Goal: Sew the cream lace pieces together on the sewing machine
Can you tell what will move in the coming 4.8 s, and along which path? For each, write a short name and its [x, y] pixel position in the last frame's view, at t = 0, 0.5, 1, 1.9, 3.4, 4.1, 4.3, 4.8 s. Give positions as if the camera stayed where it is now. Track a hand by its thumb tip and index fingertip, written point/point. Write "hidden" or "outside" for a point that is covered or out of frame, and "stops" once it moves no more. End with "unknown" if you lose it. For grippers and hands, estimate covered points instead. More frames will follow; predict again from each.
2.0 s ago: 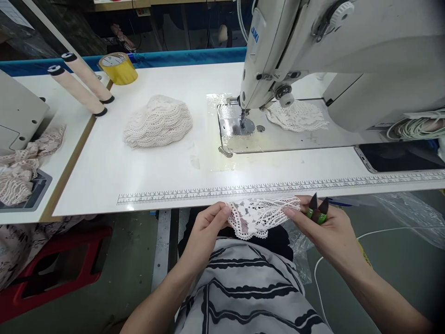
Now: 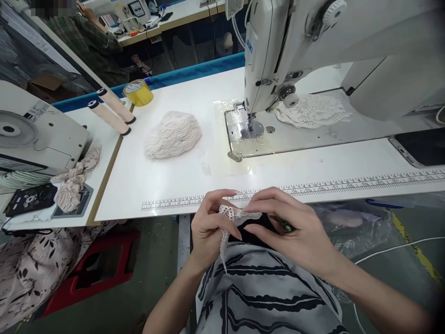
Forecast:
cream lace piece: [233, 219] [235, 219] [238, 222] [244, 224] [240, 228] [247, 232] [255, 235] [246, 233]
green thread snips: [284, 225] [276, 214] [263, 218] [263, 210] [276, 218] [285, 208] [289, 203] [290, 204]
left hand: [236, 217]/[243, 241] [239, 217]/[250, 243] [242, 218]/[246, 246] [237, 218]/[244, 245] [243, 222]/[248, 237] [249, 233]/[256, 224] [254, 238]/[259, 234] [252, 234]/[261, 232]
right hand: [253, 220]/[244, 213] [254, 209]/[245, 213] [265, 220]/[245, 204] [264, 214]/[244, 193] [255, 214]/[253, 220] [271, 217]/[274, 225] [274, 212]/[272, 221] [267, 208]/[271, 214]

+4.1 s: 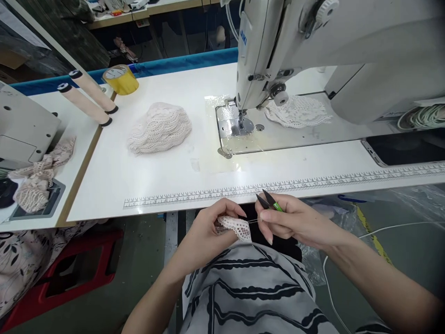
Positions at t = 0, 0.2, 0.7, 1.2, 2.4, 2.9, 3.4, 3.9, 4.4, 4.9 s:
cream lace piece: [236, 227] [243, 231] [235, 229] [227, 226] [236, 222] [229, 226] [231, 227] [232, 223] [236, 221] [237, 225]
green thread snips: [273, 204] [277, 199] [278, 200] [271, 210] [265, 206] [262, 200] [262, 200] [263, 203] [269, 213] [258, 213]
left hand: [238, 229]/[245, 220] [243, 234]/[247, 230] [241, 230]/[250, 228] [232, 218]/[242, 213] [233, 212]/[233, 219] [228, 207]/[227, 221] [228, 207]/[221, 225] [237, 217]/[234, 217] [224, 223]/[237, 233] [222, 221]/[237, 233]
right hand: [260, 213]/[262, 221] [262, 207]/[261, 216] [256, 204]/[260, 209] [270, 212]/[248, 201] [243, 203]/[240, 205] [239, 198]/[238, 201] [239, 196]/[238, 201] [240, 203]/[237, 207] [258, 217]/[242, 201] [252, 215]/[234, 205]

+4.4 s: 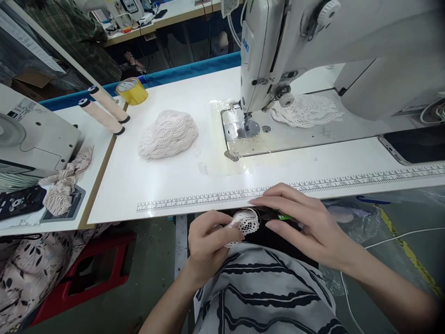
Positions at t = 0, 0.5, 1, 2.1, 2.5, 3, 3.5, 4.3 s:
cream lace piece: [244, 224] [245, 228] [245, 227] [252, 252] [259, 243] [265, 243] [256, 232] [259, 225]
green thread snips: [278, 215] [267, 216] [271, 215] [309, 200] [313, 218] [331, 213] [335, 218] [341, 224]
left hand: [232, 226]/[246, 236] [230, 224]/[246, 236] [231, 225]/[246, 236] [256, 235]/[259, 246] [259, 242]/[265, 233] [267, 240]/[250, 245] [257, 234]/[251, 233] [256, 233]/[254, 241]
right hand: [266, 220]/[249, 204] [260, 218]/[242, 207] [262, 217]/[246, 205] [285, 200]/[290, 208] [295, 217]/[289, 219] [305, 217]/[310, 227] unknown

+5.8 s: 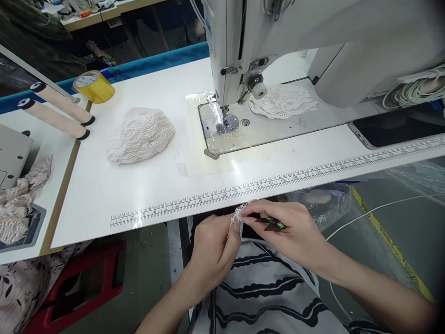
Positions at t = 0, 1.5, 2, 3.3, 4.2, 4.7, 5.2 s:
cream lace piece: [238, 220] [237, 224] [238, 220] [231, 228] [234, 218] [237, 216] [241, 215]
green thread snips: [274, 224] [273, 222] [270, 221] [265, 222] [266, 235] [262, 231] [305, 214]
left hand: [236, 222]/[235, 243] [235, 219]/[242, 227] [234, 218]/[245, 197] [234, 215]/[239, 214] [230, 217]/[241, 212] [236, 223]/[245, 212] [236, 212]/[245, 209]
right hand: [251, 218]/[242, 217] [250, 213]/[240, 211] [250, 212]/[241, 212] [256, 215]/[241, 211] [258, 216]/[241, 209] [264, 216]/[243, 212] [276, 205]/[270, 207]

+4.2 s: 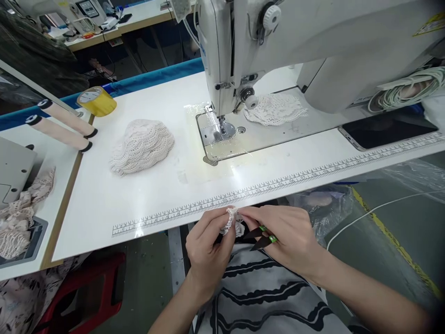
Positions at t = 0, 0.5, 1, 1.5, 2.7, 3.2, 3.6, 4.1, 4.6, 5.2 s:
cream lace piece: [234, 223] [237, 220] [240, 220] [247, 219] [244, 227] [237, 216] [233, 207] [227, 197] [228, 167] [221, 161]
green thread snips: [264, 237] [256, 234] [294, 216] [273, 208] [317, 231] outside outside [286, 140] [308, 124] [308, 124]
left hand: [230, 221]/[240, 216] [237, 228]/[244, 216] [236, 217]/[244, 213] [239, 219]/[251, 213] [234, 215]/[239, 220] unknown
right hand: [257, 220]/[240, 213] [263, 220]/[242, 217] [274, 208]/[268, 210] [249, 211]/[249, 217] [291, 224]/[321, 238] unknown

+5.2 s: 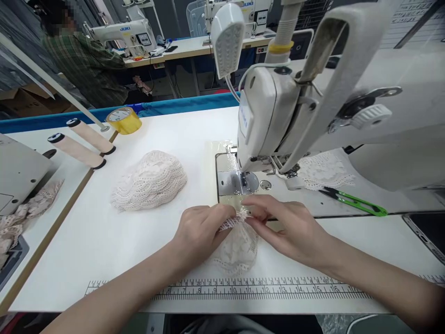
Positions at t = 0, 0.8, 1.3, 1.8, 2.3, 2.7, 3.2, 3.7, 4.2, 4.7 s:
cream lace piece: [236, 243] [241, 301] [256, 235] [258, 227] [260, 224] [256, 221] [257, 218] [257, 214] [255, 213] [254, 209]
left hand: [232, 219]/[233, 218] [258, 252]/[263, 260] [244, 215]/[254, 205] [251, 221]/[253, 202] [252, 220]/[254, 201] [248, 213]/[254, 195] [252, 214]/[254, 194] [251, 212]/[253, 192] [252, 212]/[251, 192] [249, 208]/[250, 189]
right hand: [254, 217]/[243, 209] [279, 255]/[271, 265] [251, 193]/[250, 197] [260, 190]/[250, 180] [273, 181]/[264, 185] [263, 194]/[253, 189] [261, 194]/[255, 189] [260, 193]/[254, 185] [262, 193]/[253, 182] [263, 190]/[252, 178]

